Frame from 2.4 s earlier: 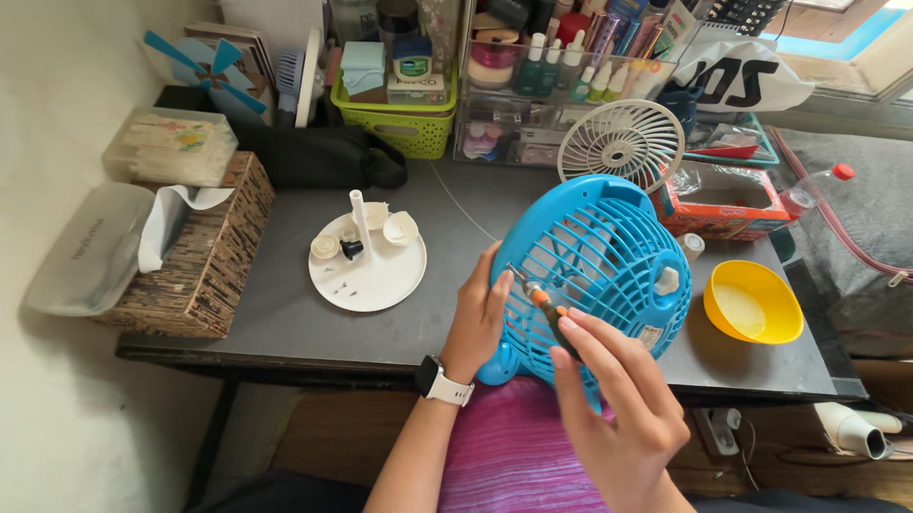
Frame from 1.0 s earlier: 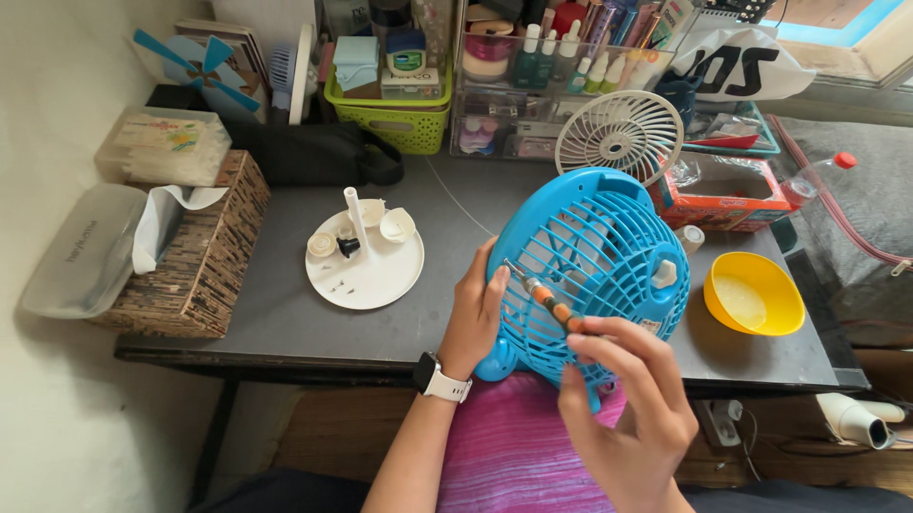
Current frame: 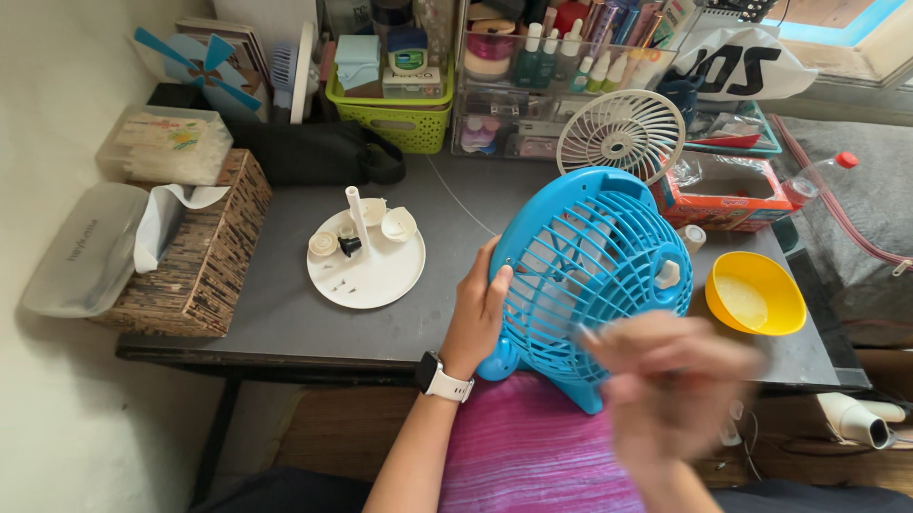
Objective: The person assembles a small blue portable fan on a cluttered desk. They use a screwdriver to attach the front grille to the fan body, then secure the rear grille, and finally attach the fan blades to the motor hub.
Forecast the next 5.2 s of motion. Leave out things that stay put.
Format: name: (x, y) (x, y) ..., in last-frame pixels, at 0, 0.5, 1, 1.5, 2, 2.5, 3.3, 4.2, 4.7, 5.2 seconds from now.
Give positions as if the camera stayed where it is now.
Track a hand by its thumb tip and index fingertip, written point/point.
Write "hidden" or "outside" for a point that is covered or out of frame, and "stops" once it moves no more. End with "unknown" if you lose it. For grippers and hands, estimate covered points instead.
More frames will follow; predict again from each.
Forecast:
green and orange screwdriver: (628, 356) (604, 272) (596, 263) (720, 372) (587, 310) (574, 313) (573, 308) (562, 323) (628, 283) (549, 275)
right hand: (621, 355)/(666, 345) (518, 279)/(510, 266) (500, 268)/(506, 263) (736, 352)/(724, 292) (583, 321)/(602, 307) (568, 324)/(586, 309) (566, 321)/(586, 301) (567, 360)/(577, 321) (632, 291)/(652, 274) (531, 284)/(528, 268)

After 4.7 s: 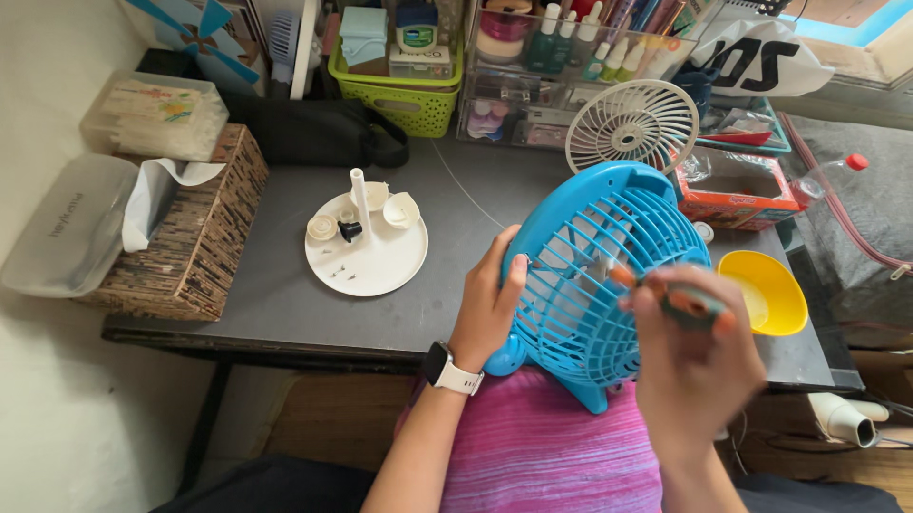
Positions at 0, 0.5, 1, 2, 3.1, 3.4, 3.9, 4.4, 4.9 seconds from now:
blue plastic fan cage: (608, 271) (605, 274) (597, 269) (560, 259) (579, 268) (576, 279) (600, 268) stops
green and orange screwdriver: (649, 288) (560, 275) (538, 262) (346, 276) (729, 247) (718, 246) (794, 273) (735, 240) (704, 240)
left hand: (521, 257)/(524, 232) (524, 259)/(520, 230) (504, 258)/(505, 232) (472, 242)/(480, 227) (487, 220)/(495, 198) (659, 179)/(659, 146) (655, 184)/(644, 182) stops
right hand: (653, 296)/(676, 280) (541, 284)/(539, 266) (512, 270)/(513, 252) (353, 283)/(353, 275) (690, 246)/(682, 231) (672, 244)/(666, 221) (810, 246)/(792, 261) (738, 258)/(779, 244) (694, 261)/(724, 250)

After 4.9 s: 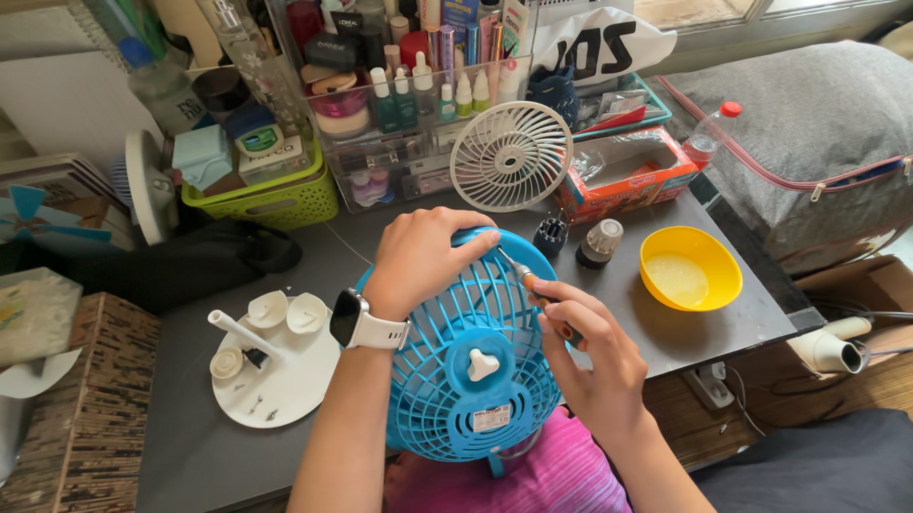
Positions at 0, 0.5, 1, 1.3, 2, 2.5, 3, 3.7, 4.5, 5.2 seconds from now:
green and orange screwdriver: (541, 295) (549, 297) (549, 297) (548, 294) (549, 287) (551, 278) (548, 289) (549, 289) (560, 292) (544, 306)
left hand: (494, 240)/(488, 230) (496, 240)/(491, 231) (497, 239)/(492, 231) (498, 240)/(492, 230) (501, 238)/(492, 226) (501, 240)/(492, 228) (499, 240)/(493, 227) (497, 239)/(489, 228) (496, 235)/(506, 212) (514, 285)/(532, 257)
right hand: (542, 318)/(559, 305) (548, 318)/(567, 307) (548, 318)/(566, 308) (541, 315)/(559, 294) (544, 292)/(561, 312) (548, 282)/(573, 285) (557, 319)/(545, 290) (553, 324)/(539, 299) (557, 292)/(572, 277) (509, 331)/(534, 283)

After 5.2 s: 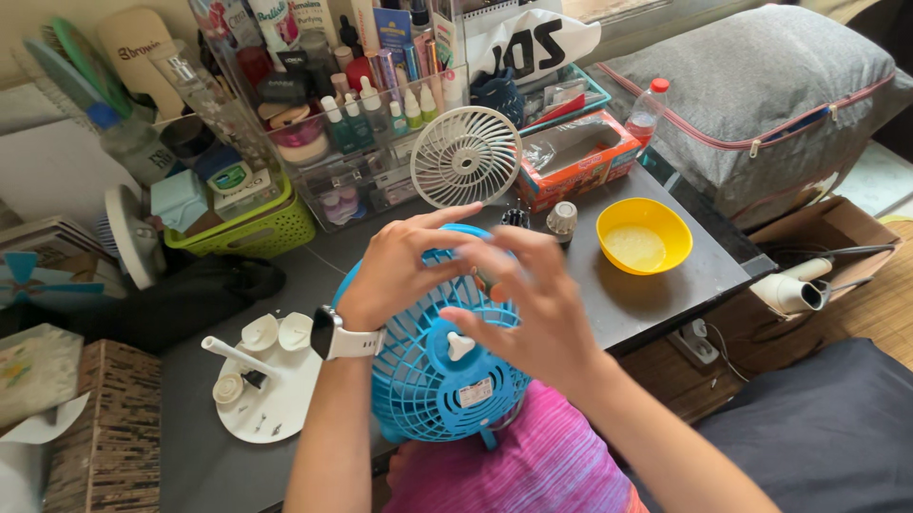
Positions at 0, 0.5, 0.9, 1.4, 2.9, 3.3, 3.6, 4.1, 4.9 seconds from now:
green and orange screwdriver: (485, 282) (482, 264) (490, 263) (483, 264) (485, 267) (494, 266) (501, 268) (597, 268) (519, 274)
left hand: (468, 272)/(480, 245) (472, 271)/(483, 244) (470, 271)/(477, 242) (466, 273)/(471, 244) (462, 270)/(469, 246) (459, 267)/(471, 243) (436, 250)/(459, 226) (444, 238)/(442, 222) (445, 236)/(443, 228)
right hand: (460, 309)/(472, 263) (500, 307)/(478, 295) (506, 300)/(504, 261) (508, 299)/(513, 257) (510, 315)/(486, 292) (515, 302)/(511, 266) (530, 299)/(508, 291) (636, 266)/(635, 242) (537, 296)/(545, 277)

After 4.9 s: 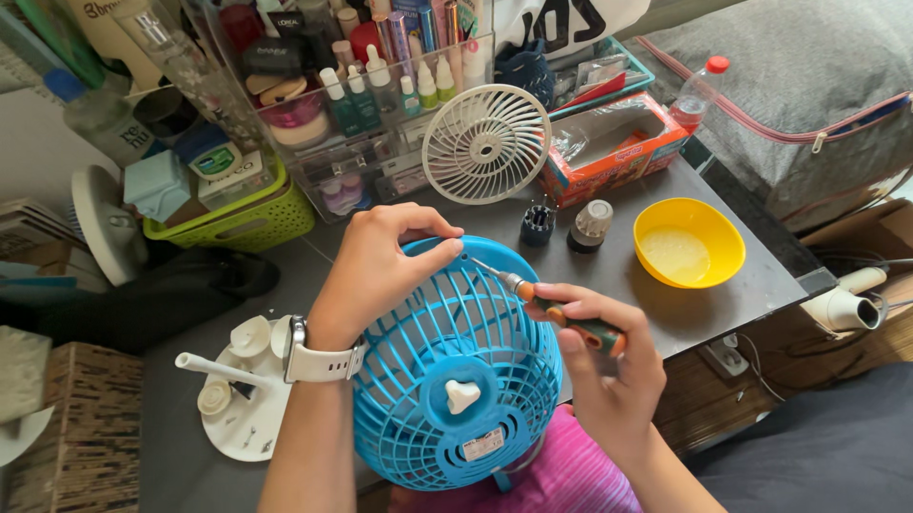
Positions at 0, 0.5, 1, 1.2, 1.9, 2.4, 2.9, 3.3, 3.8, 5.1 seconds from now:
green and orange screwdriver: (544, 301) (514, 307) (521, 303) (516, 308) (515, 309) (519, 307) (514, 313) (534, 306) (556, 332) (516, 306)
right hand: (564, 329)/(575, 307) (522, 347)/(531, 306) (534, 361)/(509, 315) (522, 357)/(515, 307) (528, 352)/(552, 318) (538, 351)/(539, 331) (548, 390)/(542, 379) (548, 340)/(539, 297) (552, 351)/(564, 339) (515, 326)/(519, 314)

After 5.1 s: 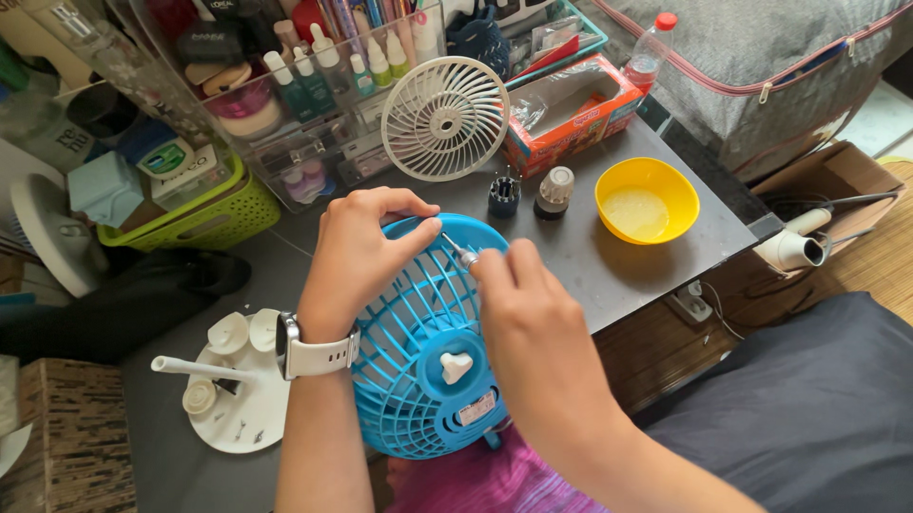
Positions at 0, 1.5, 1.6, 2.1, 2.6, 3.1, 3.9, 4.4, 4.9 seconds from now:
blue plastic fan cage: (442, 335) (444, 338) (444, 337) (446, 336) (446, 337) (447, 337) (443, 336) (422, 335) (387, 355)
green and orange screwdriver: (484, 274) (494, 274) (492, 274) (503, 266) (502, 270) (501, 275) (544, 251) (487, 209) (490, 225)
left hand: (435, 223)/(430, 208) (438, 227)/(433, 211) (438, 227)/(433, 210) (438, 224)/(433, 209) (439, 224)/(434, 209) (439, 224)/(434, 211) (438, 225)/(433, 211) (353, 219)/(361, 211) (293, 314)/(297, 270)
right hand: (484, 293)/(487, 281) (505, 304)/(489, 271) (493, 298)/(501, 271) (520, 295)/(505, 267) (511, 294)/(521, 286) (507, 292)/(517, 283) (523, 265)/(535, 245) (465, 228)/(454, 213) (493, 241)/(478, 216)

